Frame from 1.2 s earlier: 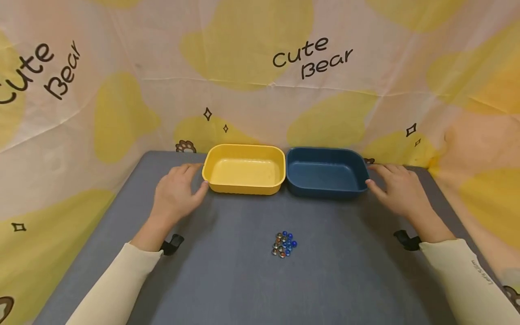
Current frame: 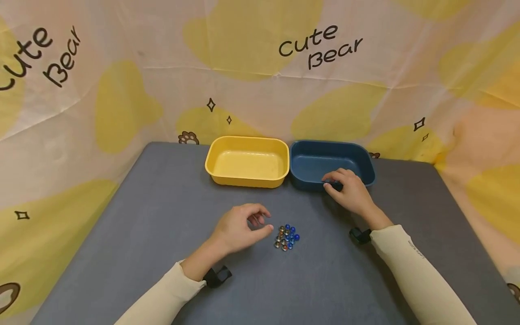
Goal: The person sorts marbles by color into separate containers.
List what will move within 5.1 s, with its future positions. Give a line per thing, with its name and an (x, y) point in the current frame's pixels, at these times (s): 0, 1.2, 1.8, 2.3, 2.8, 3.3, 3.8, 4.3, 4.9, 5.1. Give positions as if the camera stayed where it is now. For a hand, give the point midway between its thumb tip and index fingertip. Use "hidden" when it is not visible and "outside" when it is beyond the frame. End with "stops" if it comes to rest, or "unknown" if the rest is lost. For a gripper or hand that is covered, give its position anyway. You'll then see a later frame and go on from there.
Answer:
amber glass marble: (277, 246) (277, 244) (278, 244) (277, 243) (274, 222) (268, 197) (265, 166) (264, 152) (261, 153) (261, 156)
left hand: (268, 225) (273, 245) (274, 247) (272, 246) (269, 226) (263, 200) (259, 169) (258, 154) (253, 156) (253, 159)

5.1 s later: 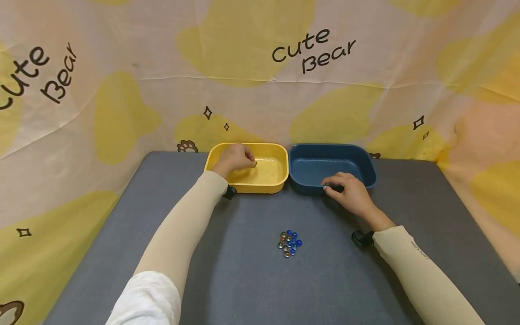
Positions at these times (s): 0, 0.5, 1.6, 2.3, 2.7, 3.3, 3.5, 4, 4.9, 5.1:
amber glass marble: (256, 162) (255, 168) (255, 166) (271, 164) stops
left hand: (251, 164) (251, 170) (252, 169) (248, 174) (248, 180) (257, 201) (260, 209) (271, 232) (277, 245) (277, 245)

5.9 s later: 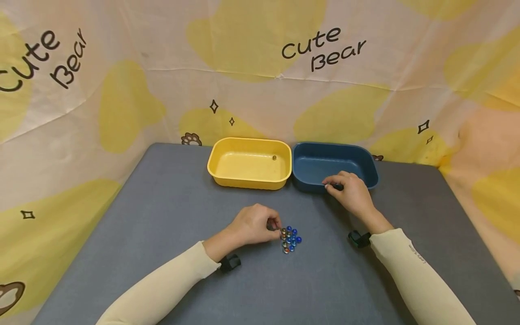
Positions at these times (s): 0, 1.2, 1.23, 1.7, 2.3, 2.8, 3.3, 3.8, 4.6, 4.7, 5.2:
amber glass marble: (280, 230) (267, 198) (267, 197) (263, 181) (257, 166) (251, 163) (251, 164) (253, 165) (270, 164) stops
left hand: (277, 233) (264, 200) (263, 199) (259, 183) (253, 167) (247, 166) (245, 166) (247, 166) (245, 159) stops

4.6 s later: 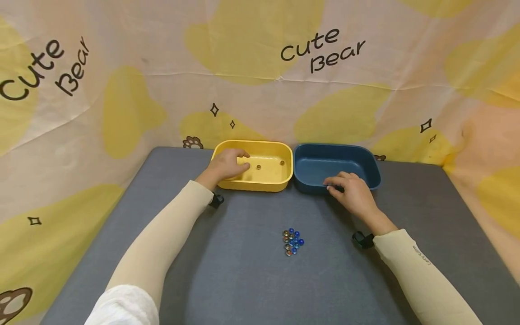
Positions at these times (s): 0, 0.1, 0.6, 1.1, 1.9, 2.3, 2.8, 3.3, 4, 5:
left hand: (246, 161) (247, 161) (246, 163) (247, 171) (261, 198) (274, 218) (282, 232) (282, 233) (282, 232) (280, 225)

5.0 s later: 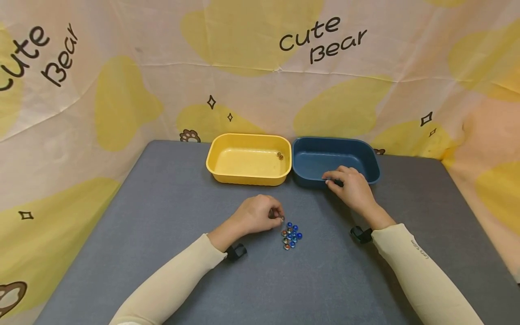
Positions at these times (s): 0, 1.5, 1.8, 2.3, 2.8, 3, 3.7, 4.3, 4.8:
amber glass marble: (283, 219) (258, 164) (256, 162) (252, 163) (251, 165) (251, 164) (276, 154) stops
left hand: (278, 220) (254, 166) (251, 163) (248, 164) (246, 166) (247, 166) (244, 161) (245, 166) (254, 179)

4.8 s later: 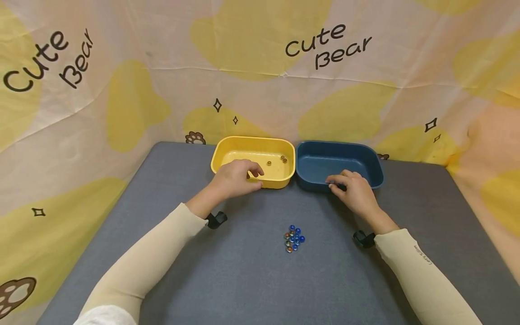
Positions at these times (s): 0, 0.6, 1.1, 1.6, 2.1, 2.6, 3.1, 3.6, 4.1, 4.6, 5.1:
amber glass marble: (288, 236) (288, 236) (288, 236) (288, 235) (288, 234) (286, 227) (283, 213) (273, 193) (264, 177) (258, 164) (254, 161)
left hand: (259, 180) (271, 207) (283, 231) (283, 236) (282, 237) (281, 230) (277, 215) (269, 196) (259, 178) (253, 166) (250, 162)

